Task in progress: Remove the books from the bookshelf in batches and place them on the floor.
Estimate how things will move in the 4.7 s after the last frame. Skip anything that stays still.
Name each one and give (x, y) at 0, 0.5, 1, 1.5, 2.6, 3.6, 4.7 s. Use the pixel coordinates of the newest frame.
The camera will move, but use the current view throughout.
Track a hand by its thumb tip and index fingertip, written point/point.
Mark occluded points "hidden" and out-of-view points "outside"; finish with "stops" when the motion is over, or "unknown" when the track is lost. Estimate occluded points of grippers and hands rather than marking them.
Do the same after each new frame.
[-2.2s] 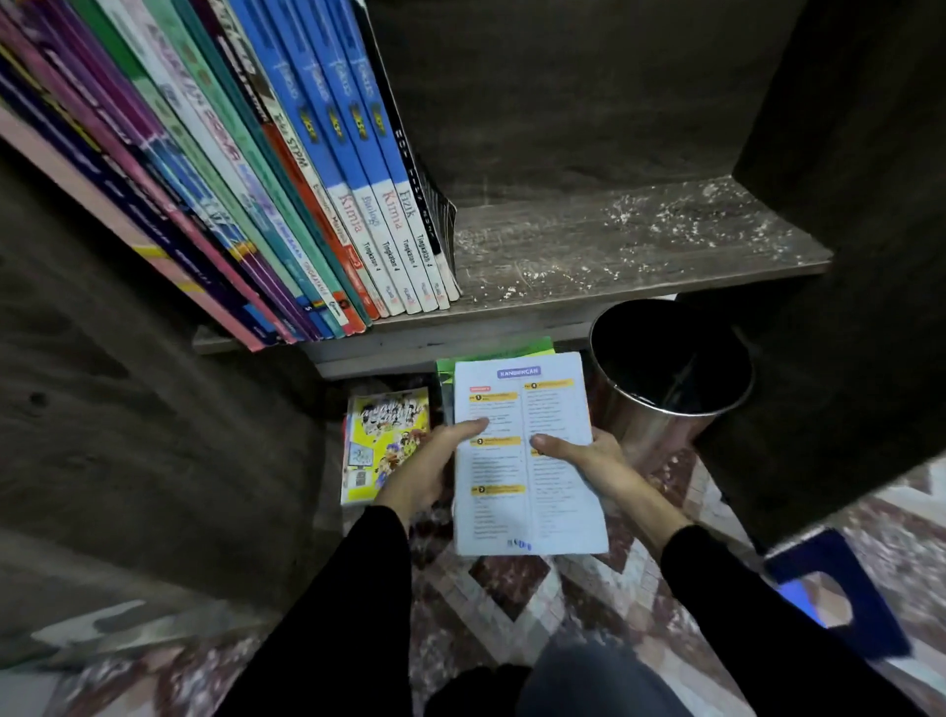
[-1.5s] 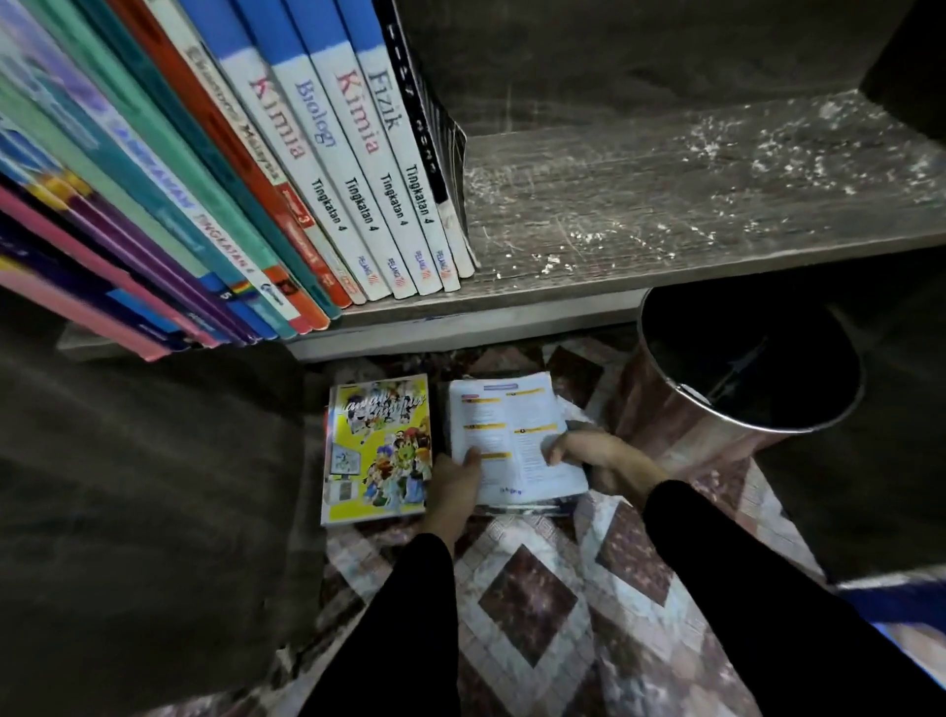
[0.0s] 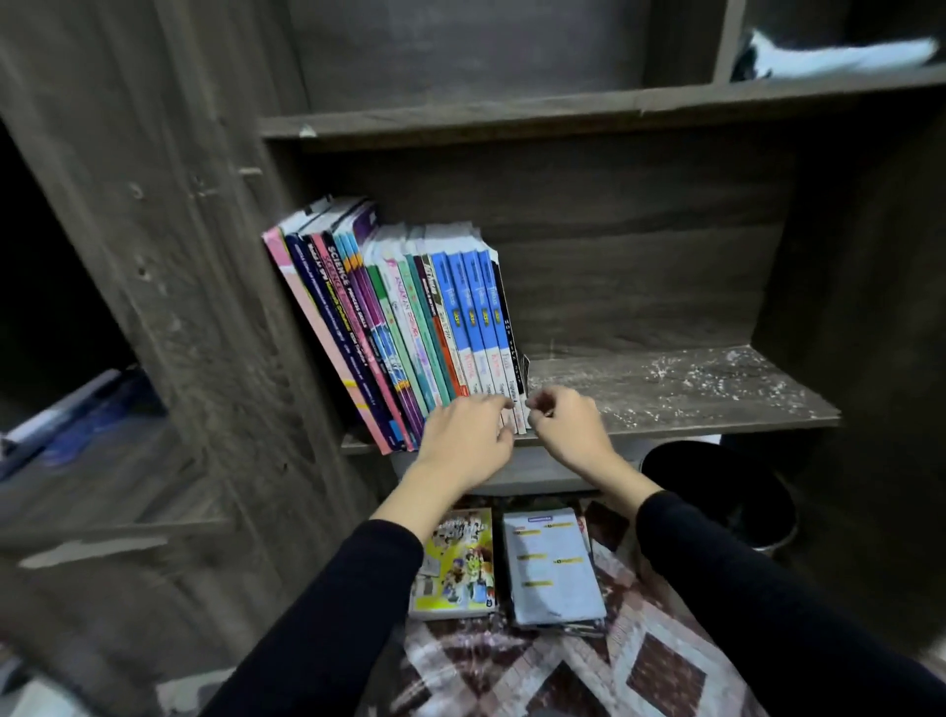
book bunch with black Hot Tips cover: (495, 328) (495, 328) (495, 327) (498, 329) (499, 333) (487, 335) (716, 483)
left hand: (511, 416)/(512, 389) (473, 290)/(468, 231) (484, 280)/(460, 234) (485, 281)/(460, 237) (536, 304)/(468, 276) (512, 368)/(475, 339) (691, 478)/(641, 439)
right hand: (535, 411)/(524, 407) (487, 328)/(519, 294) (485, 328)/(501, 297) (483, 330)/(500, 296) (560, 339)/(518, 352) (509, 255)/(486, 293) (791, 422)/(765, 452)

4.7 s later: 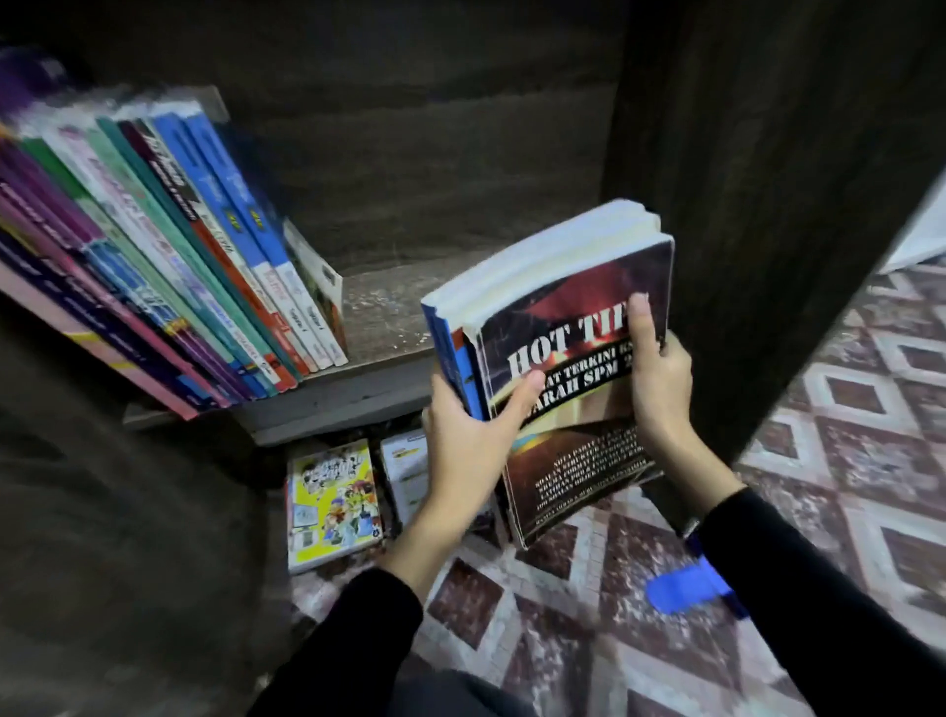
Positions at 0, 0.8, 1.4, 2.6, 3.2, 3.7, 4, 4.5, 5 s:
book bunch with black Hot Tips cover: (562, 377) (588, 589) (579, 601) (499, 528) stops
pair of blue Fokus Sukses books: (263, 251) (263, 251) (263, 251) (263, 251) (263, 251) (279, 258) (282, 257) (290, 250) (293, 246)
left hand: (540, 375)/(488, 342) (577, 545)/(542, 544) (524, 576)/(515, 575) (423, 455)/(417, 438) (196, 229)/(158, 134) (196, 207)/(133, 99) (197, 218)/(134, 110) (198, 207)/(131, 97) (196, 213)/(136, 109)
right hand: (631, 295)/(609, 331) (630, 518)/(640, 557) (592, 564)/(607, 567) (484, 460)/(494, 443) (268, 284)/(296, 250) (252, 266)/(275, 223) (245, 263)/(271, 219) (262, 269)/(272, 209) (274, 272)/(290, 230)

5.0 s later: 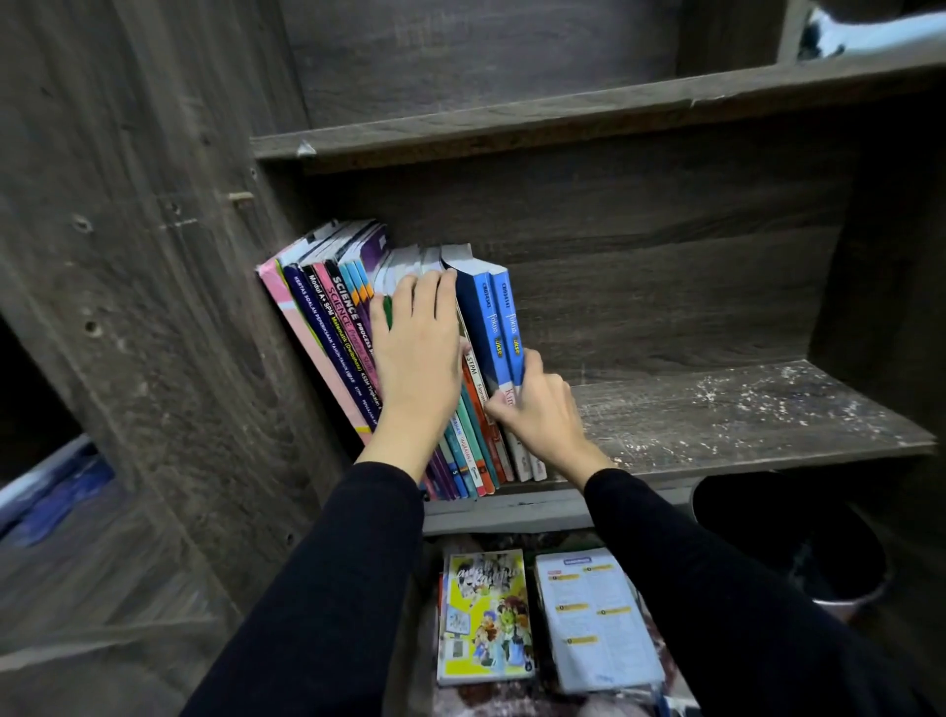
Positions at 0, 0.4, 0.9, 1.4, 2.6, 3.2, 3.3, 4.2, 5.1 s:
pair of blue Fokus Sukses books: (501, 362) (509, 385) (501, 378) (497, 379) (556, 632) outside outside outside outside
left hand: (458, 343)/(442, 272) (492, 307)/(450, 275) (518, 371)/(446, 316) (520, 408)/(481, 377) (502, 615)/(493, 581) outside outside outside (467, 496)/(452, 478)
right hand: (499, 390)/(514, 355) (515, 382)/(507, 377) (533, 332)/(521, 344) (497, 304)/(476, 331) (591, 529)/(637, 547) (502, 694)/(563, 685) (499, 716)/(549, 684) outside/(547, 683) (539, 533)/(558, 529)

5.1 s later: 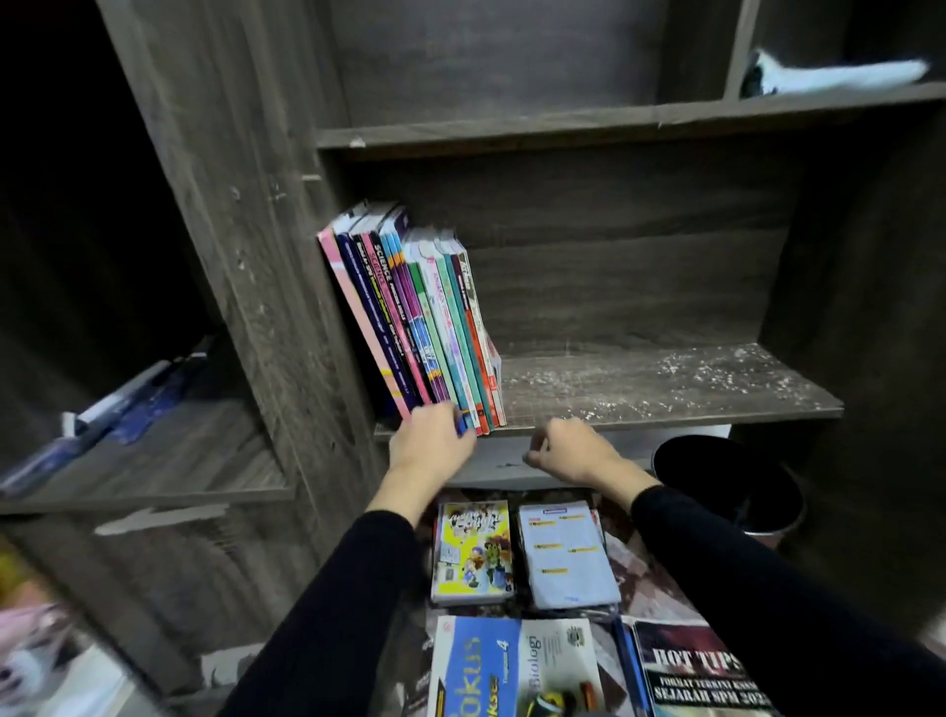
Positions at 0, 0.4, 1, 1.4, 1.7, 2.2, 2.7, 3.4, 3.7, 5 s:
book bunch with white Science cover: (479, 337) (479, 337) (479, 337) (477, 330) (481, 332) (484, 349) (470, 332) (456, 349) (469, 356) (505, 637)
left hand: (471, 421)/(458, 410) (459, 296)/(434, 228) (448, 294)/(434, 238) (444, 295)/(433, 241) (446, 294)/(433, 240) (508, 305)/(434, 240) (456, 350)/(438, 328) (442, 348)/(403, 354) (437, 367)/(428, 351) (464, 684)/outside
right hand: (524, 454)/(539, 454) (486, 351)/(503, 334) (468, 324)/(483, 302) (466, 345)/(487, 316) (472, 356)/(481, 327) (519, 341)/(489, 346) (493, 296)/(503, 304) (484, 316)/(495, 335) (514, 322)/(541, 345) (488, 615)/(526, 610)

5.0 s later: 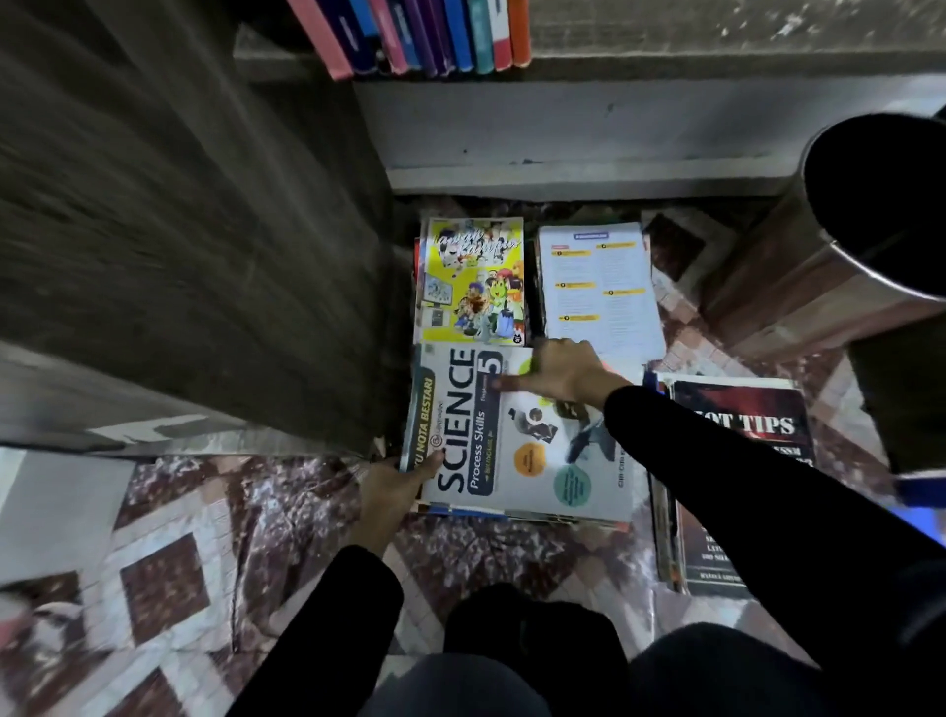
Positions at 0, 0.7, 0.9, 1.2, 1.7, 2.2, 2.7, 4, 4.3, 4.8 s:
book bunch with white Science cover: (517, 432) (529, 448) stops
book bunch with green OMG cover: (500, 33) (500, 33) (500, 33) (500, 33) (500, 33) (500, 33) outside hidden outside outside
left hand: (456, 449)/(430, 473) (440, 445)/(415, 446) (454, 431)/(425, 426) (460, 412)/(434, 397) (503, 206)/(463, 157) unknown
right hand: (489, 381)/(539, 370) (537, 387)/(538, 350) (550, 382)/(562, 358) (571, 372)/(587, 351) (617, 255)/(639, 232) outside outside unknown

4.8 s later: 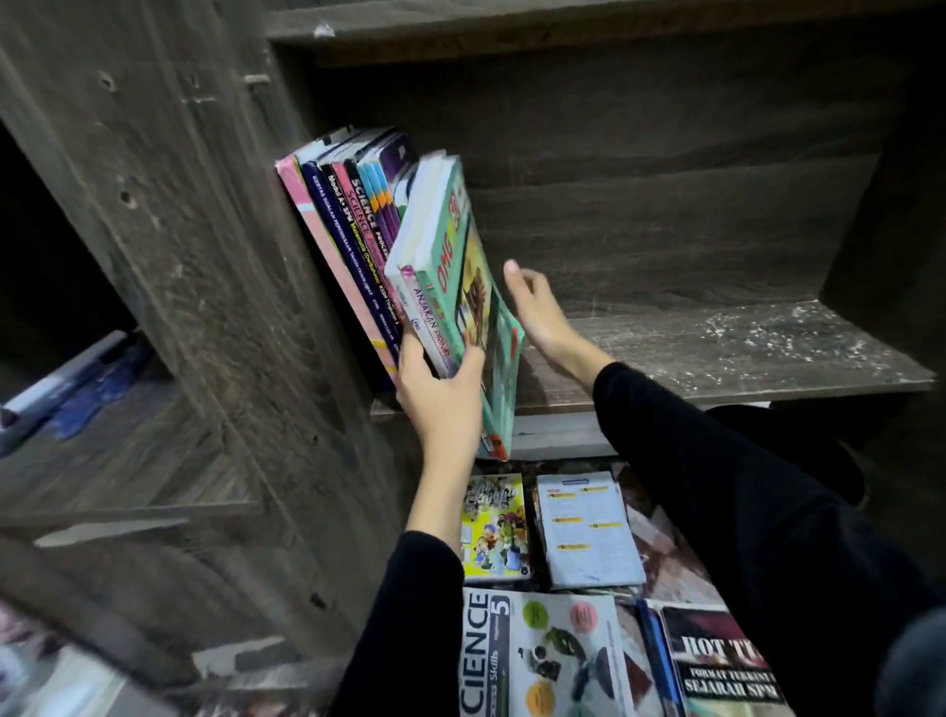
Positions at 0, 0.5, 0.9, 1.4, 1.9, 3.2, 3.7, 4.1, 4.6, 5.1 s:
book bunch with green OMG cover: (458, 303) (444, 311) (446, 329) (568, 369) (779, 622) outside outside stops
left hand: (478, 343)/(449, 327) (433, 401)/(409, 356) (423, 344)/(374, 344) (532, 347)/(467, 346) (699, 551)/(665, 536) (681, 674)/(660, 661) (664, 637)/(647, 622) (606, 592)/(593, 570) (486, 529)/(474, 503) (374, 257)/(357, 166)
right hand: (506, 260)/(512, 273) (484, 247)/(499, 256) (479, 274)/(493, 283) (640, 293)/(647, 325) (829, 550)/(840, 592) outside (796, 696)/(815, 691) (696, 613)/(713, 601) (550, 538)/(566, 521) (429, 324)/(468, 295)

